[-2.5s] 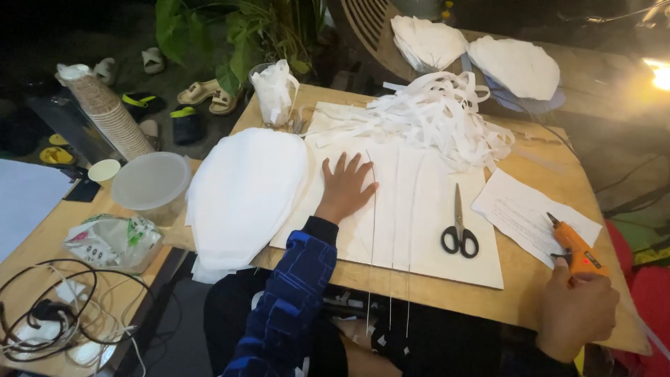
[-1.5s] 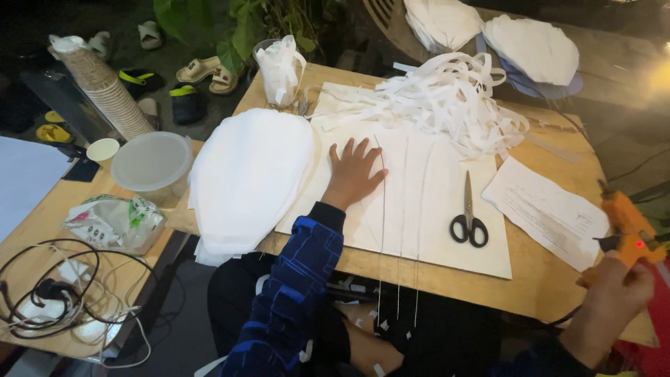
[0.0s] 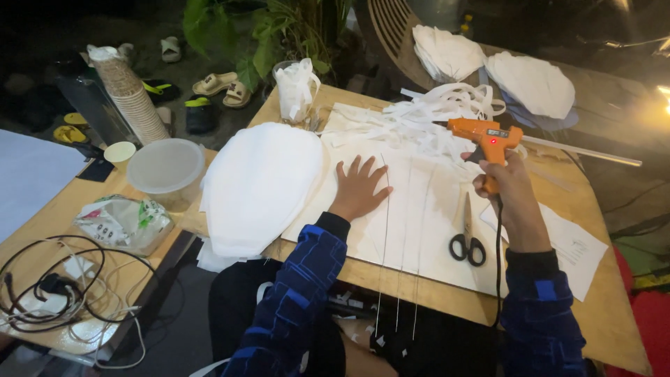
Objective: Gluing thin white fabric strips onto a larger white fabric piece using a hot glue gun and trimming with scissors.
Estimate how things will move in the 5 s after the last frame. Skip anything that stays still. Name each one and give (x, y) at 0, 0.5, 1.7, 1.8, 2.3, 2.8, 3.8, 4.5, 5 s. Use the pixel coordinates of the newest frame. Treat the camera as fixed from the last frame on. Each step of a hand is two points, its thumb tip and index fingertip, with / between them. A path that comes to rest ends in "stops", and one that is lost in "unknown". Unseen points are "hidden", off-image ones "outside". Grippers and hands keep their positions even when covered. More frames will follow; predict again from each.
orange hot glue gun: (487, 137) (492, 138) (594, 271) (594, 274) (589, 281) stops
thin metal wire: (384, 244) (384, 244) (384, 244) (384, 244) (384, 244) (387, 240) (392, 232) (383, 235) (380, 237)
left hand: (390, 188)/(386, 168) (389, 190)/(386, 169) (392, 188)/(386, 168) (393, 188)/(386, 169) (392, 188)/(387, 170) (392, 188)/(386, 169) (381, 145)/(389, 137) stops
right hand: (479, 159)/(490, 146) (484, 159)/(494, 147) (605, 285)/(599, 305) (600, 288)/(591, 317) (549, 266)/(557, 262) (379, 281)/(391, 297) (390, 308)/(391, 321) (382, 316)/(386, 332) (379, 321)/(382, 333)

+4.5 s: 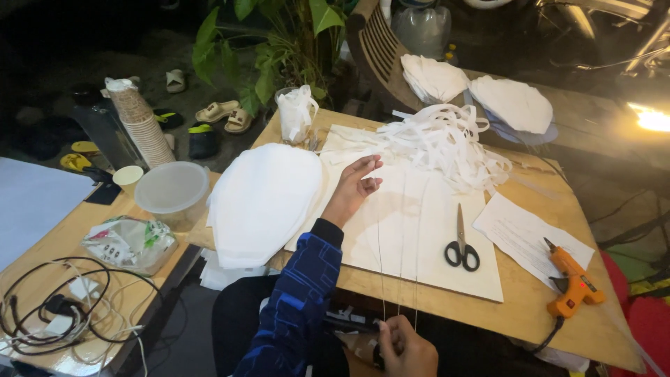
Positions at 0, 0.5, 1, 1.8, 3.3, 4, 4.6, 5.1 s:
left hand: (374, 162)/(379, 157) (374, 162)/(379, 159) (374, 164)/(379, 162) (376, 163)/(381, 161) (386, 201)/(382, 193) stops
right hand: (381, 324)/(386, 339) (379, 329)/(382, 341) (380, 328)/(383, 343) (386, 325)/(383, 340) (379, 321)/(386, 309) (397, 265)/(396, 244) (401, 275)/(396, 255) (521, 287)/(532, 284)

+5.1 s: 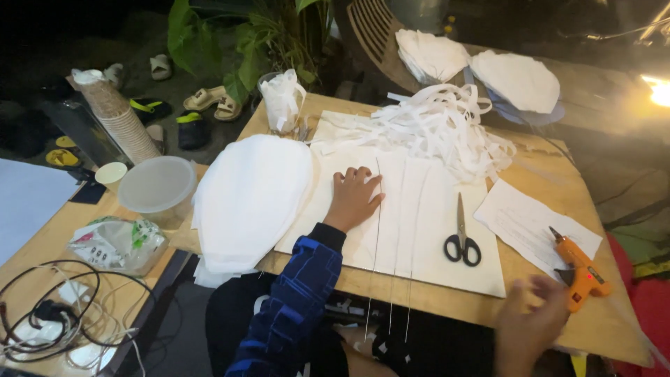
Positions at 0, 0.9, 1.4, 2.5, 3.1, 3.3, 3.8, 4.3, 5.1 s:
orange hot glue gun: (581, 271) (600, 265) (635, 255) (603, 232) (516, 153) (462, 144) (410, 152) (401, 155) (400, 155)
right hand: (524, 283)/(536, 279) (595, 290)/(581, 302) (619, 284)/(617, 274) (579, 268)/(592, 236) (502, 183)/(515, 159) (455, 165)/(479, 148) (412, 172)/(425, 157) (404, 178)/(415, 163) (402, 176)/(414, 162)

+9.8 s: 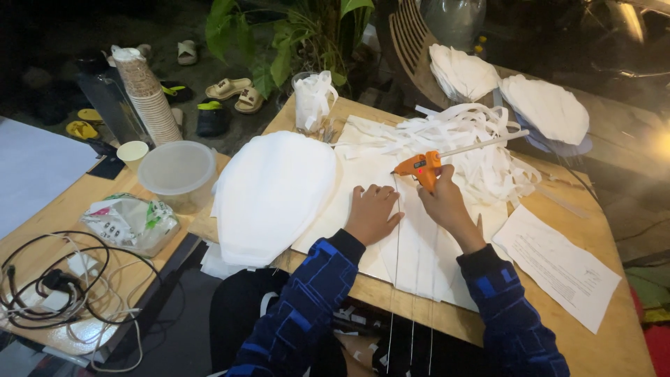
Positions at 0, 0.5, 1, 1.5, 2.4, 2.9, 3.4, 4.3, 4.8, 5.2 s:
orange hot glue gun: (421, 168) (427, 168) (426, 169) (468, 161) (598, 288) (593, 283) hidden hidden (605, 297) (605, 297)
thin white fabric strip: hidden hidden hidden hidden hidden hidden hidden (517, 85) (574, 126) (489, 216)
left hand: (400, 214)/(397, 197) (400, 213)/(397, 196) (400, 212)/(397, 196) (401, 214)/(398, 197) (397, 212)/(396, 196) (395, 210)/(396, 194) (391, 205)/(392, 187) (395, 203)/(394, 188) (400, 199)/(404, 183) (489, 203)/(499, 201)
right hand: (418, 190)/(434, 176) (424, 189)/(441, 175) (423, 191)/(439, 178) (460, 174)/(473, 172) (596, 298)/(605, 326) (594, 291)/(613, 327) (543, 188)/(540, 185) (525, 84)/(525, 83) (594, 102)/(597, 96) (523, 183)/(523, 179)

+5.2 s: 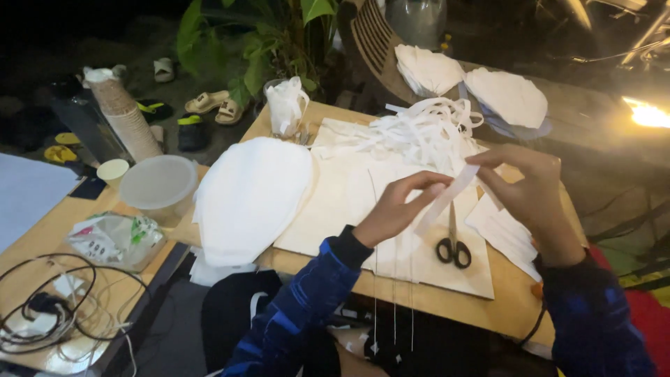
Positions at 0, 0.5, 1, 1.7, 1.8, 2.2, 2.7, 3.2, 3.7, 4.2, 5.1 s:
thin white fabric strip: (445, 199) (449, 243) (447, 259) (430, 272) (421, 268) (438, 253) (425, 268) (399, 251) (386, 221) (389, 219) (412, 242)
left hand: (441, 186)/(453, 184) (432, 266)/(433, 247) (375, 261)/(372, 258) (354, 260)/(342, 250) (358, 248)/(359, 241) (393, 213)/(396, 201) (403, 202)/(384, 213) (398, 168)/(389, 175) (376, 158)/(368, 160) (377, 158)/(369, 163) (455, 216)/(451, 204)
right hand: (473, 166)/(472, 162) (499, 210)/(499, 214) (543, 239)/(547, 253) (531, 272)/(534, 275) (515, 283)/(515, 283) (492, 319)/(487, 317) (450, 358)/(451, 365) (407, 326)/(405, 344) (392, 277)/(396, 296) (400, 272)/(399, 291) (441, 225)/(445, 233)

